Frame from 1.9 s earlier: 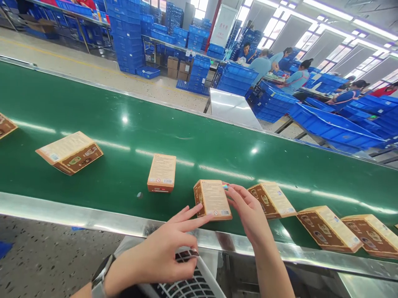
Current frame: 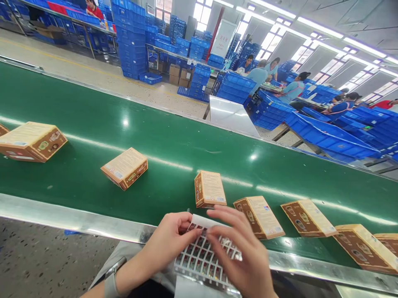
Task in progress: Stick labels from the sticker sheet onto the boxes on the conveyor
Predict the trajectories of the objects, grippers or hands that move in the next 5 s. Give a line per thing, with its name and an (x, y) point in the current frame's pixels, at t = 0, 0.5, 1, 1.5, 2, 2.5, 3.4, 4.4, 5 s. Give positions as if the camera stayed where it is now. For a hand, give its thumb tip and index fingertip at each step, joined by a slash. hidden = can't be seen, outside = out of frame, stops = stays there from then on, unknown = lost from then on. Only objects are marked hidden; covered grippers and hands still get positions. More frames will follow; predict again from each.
sticker sheet: (206, 257) (204, 265) (209, 267) (218, 263) (183, 251) (183, 283) (185, 288) (194, 282) (203, 281)
brown and cream box: (210, 190) (221, 190) (229, 192) (240, 195) (294, 211) stops
brown and cream box: (125, 168) (125, 168) (125, 168) (125, 168) (125, 168) (125, 168) (214, 188) (220, 210) (234, 213)
left hand: (206, 234)/(202, 238) (215, 238)/(208, 244) (220, 239)/(218, 248) (228, 237)/(221, 240) (166, 209)/(170, 193) (196, 242)/(190, 252) (193, 254)/(185, 267) (214, 262)/(212, 262) (228, 266)/(220, 266)
right hand: (216, 226)/(209, 231) (229, 181)/(227, 184) (237, 184)/(239, 189) (253, 179)/(258, 182) (210, 234)/(208, 220) (203, 243)/(201, 254) (220, 184)/(231, 168) (234, 204)/(232, 205) (247, 202)/(259, 203)

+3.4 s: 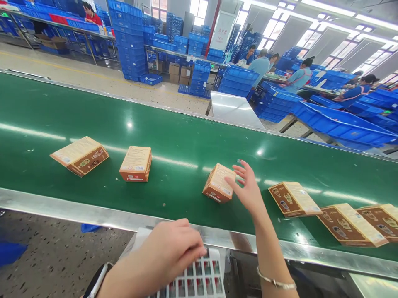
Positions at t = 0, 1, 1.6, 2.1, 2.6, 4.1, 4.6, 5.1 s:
sticker sheet: (196, 277) (204, 273) (213, 272) (203, 273) (191, 261) (213, 237) (200, 277) (184, 265)
brown and cream box: (220, 183) (226, 203) (240, 206) (380, 234) stops
brown and cream box: (136, 164) (136, 164) (136, 164) (136, 164) (136, 164) (235, 180) (326, 201) (326, 201)
brown and cream box: (80, 156) (80, 156) (80, 156) (80, 156) (80, 156) (80, 156) (196, 180) (197, 198)
left hand: (202, 246)/(195, 258) (223, 255)/(221, 255) (237, 258)/(229, 258) (218, 243)/(214, 240) (203, 222)/(200, 230) (225, 219)/(223, 224) (198, 262)/(199, 248) (193, 239)/(188, 253)
right hand: (225, 179)/(236, 163) (241, 198)/(239, 199) (254, 195)/(266, 196) (222, 236)/(217, 225) (221, 225)/(213, 228) (243, 169)/(251, 169) (198, 182)/(205, 163) (198, 241)/(195, 240)

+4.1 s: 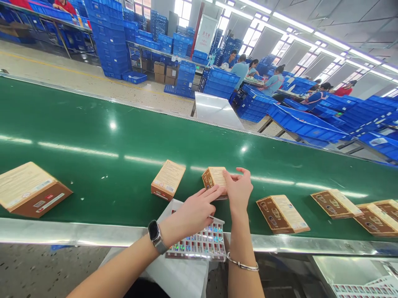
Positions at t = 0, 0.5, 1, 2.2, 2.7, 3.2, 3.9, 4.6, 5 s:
sticker sheet: (198, 238) (183, 283) (166, 274) (193, 268) (199, 267) (208, 266) (176, 284) (175, 281) (185, 278)
brown and cream box: (216, 180) (333, 205) stops
brown and cream box: (168, 180) (179, 183) (179, 202) (211, 205) (222, 206) (234, 206) (315, 221) stops
brown and cream box: (31, 190) (31, 190) (31, 190) (31, 190) (31, 190) (31, 190) (31, 190) (192, 206) (197, 205)
left hand: (209, 219)/(207, 224) (182, 267)/(183, 252) (175, 245)/(171, 260) (198, 255)/(192, 259) (206, 248)/(199, 254) (216, 249)/(209, 254) (180, 263)/(172, 262) (174, 267)/(170, 273) (187, 267)/(184, 269)
right hand: (225, 169)/(232, 168) (182, 184)/(188, 164) (180, 247)/(176, 247) (223, 195)/(217, 198) (229, 195)/(228, 201) (239, 190)/(246, 191) (192, 246)/(185, 240) (210, 215)/(215, 193) (212, 199)/(224, 187)

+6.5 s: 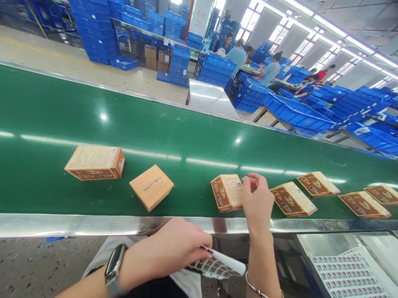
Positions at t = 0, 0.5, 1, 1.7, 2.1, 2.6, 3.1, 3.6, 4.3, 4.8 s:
sticker sheet: (215, 265) (181, 278) (170, 264) (175, 250) (206, 260) (210, 256) (221, 260) (195, 277) (176, 257) (188, 285)
brown and cream box: (228, 192) (291, 198) stops
brown and cream box: (151, 187) (178, 184) (180, 182) (195, 193) (206, 194) (215, 195) (229, 196) (247, 200) stops
brown and cream box: (95, 162) (95, 162) (95, 162) (95, 162) (95, 162) (95, 162) (95, 162) (181, 181) (186, 194) (197, 195)
left hand: (207, 257)/(201, 259) (159, 271)/(164, 274) (169, 244)/(171, 255) (183, 226)/(185, 238) (198, 250)/(190, 254) (208, 244)/(202, 247) (214, 250)/(206, 251) (170, 278)/(182, 274) (182, 241)/(180, 240) (186, 276)/(184, 279)
right hand: (246, 176)/(246, 176) (175, 198)/(189, 168) (174, 182)/(183, 164) (197, 226)/(187, 228) (221, 185)/(217, 189) (224, 184)/(226, 188) (234, 172)/(236, 172) (181, 200)/(189, 181) (196, 232)/(183, 227) (206, 193)/(218, 173)

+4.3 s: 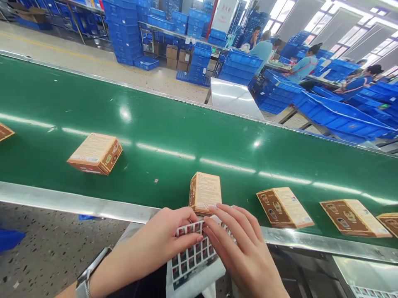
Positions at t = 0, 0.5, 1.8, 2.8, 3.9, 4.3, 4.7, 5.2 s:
sticker sheet: (194, 252) (204, 282) (229, 262) (198, 243) (204, 251) (195, 246) (207, 245) (218, 247)
brown and cream box: (205, 193) (214, 195) (246, 197) (349, 222) stops
brown and cream box: (95, 154) (95, 154) (95, 154) (95, 154) (194, 182) (204, 188) (213, 190) (226, 192)
left hand: (200, 238)/(197, 237) (202, 273)/(201, 276) (221, 250)/(218, 257) (197, 224)/(192, 234) (194, 238)/(193, 244) (196, 232)/(193, 240) (206, 236)/(202, 241) (217, 235)/(212, 243)
right hand: (215, 232)/(202, 225) (224, 194)/(238, 175) (256, 183)/(263, 183) (210, 222)/(207, 228) (198, 188)/(208, 158) (214, 177)/(214, 184) (222, 181)/(221, 186) (237, 177)/(244, 178)

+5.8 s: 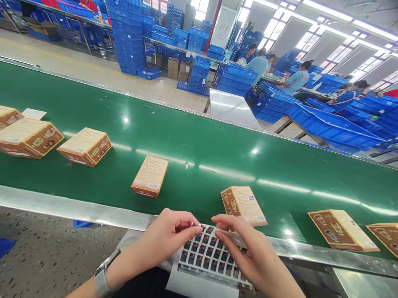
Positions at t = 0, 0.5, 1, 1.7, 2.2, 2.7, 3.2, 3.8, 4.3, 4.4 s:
sticker sheet: (210, 255) (202, 256) (193, 275) (193, 254) (200, 262) (208, 253) (198, 243) (199, 266) (189, 256) (190, 255)
brown and cream box: (150, 175) (150, 175) (180, 183) (192, 190) (202, 191) (215, 197) (255, 206) stops
brown and cream box: (85, 147) (85, 147) (85, 147) (85, 147) (85, 147) (85, 147) (85, 147) (185, 171) (193, 196) (195, 196)
left hand: (202, 229)/(199, 243) (198, 219)/(190, 237) (193, 282)/(193, 286) (188, 240)/(185, 248) (200, 247)/(197, 253) (201, 230)/(197, 241) (201, 222)/(190, 232) (175, 255)/(180, 260) (174, 243)/(181, 255) (178, 243)/(183, 256)
right hand: (220, 231)/(212, 222) (216, 226)/(203, 225) (196, 183)/(200, 162) (204, 180)/(202, 185) (212, 184)/(214, 187) (228, 187)/(226, 185) (202, 217)/(194, 217) (186, 171)/(193, 148) (209, 186)/(206, 190) (208, 188)/(205, 191)

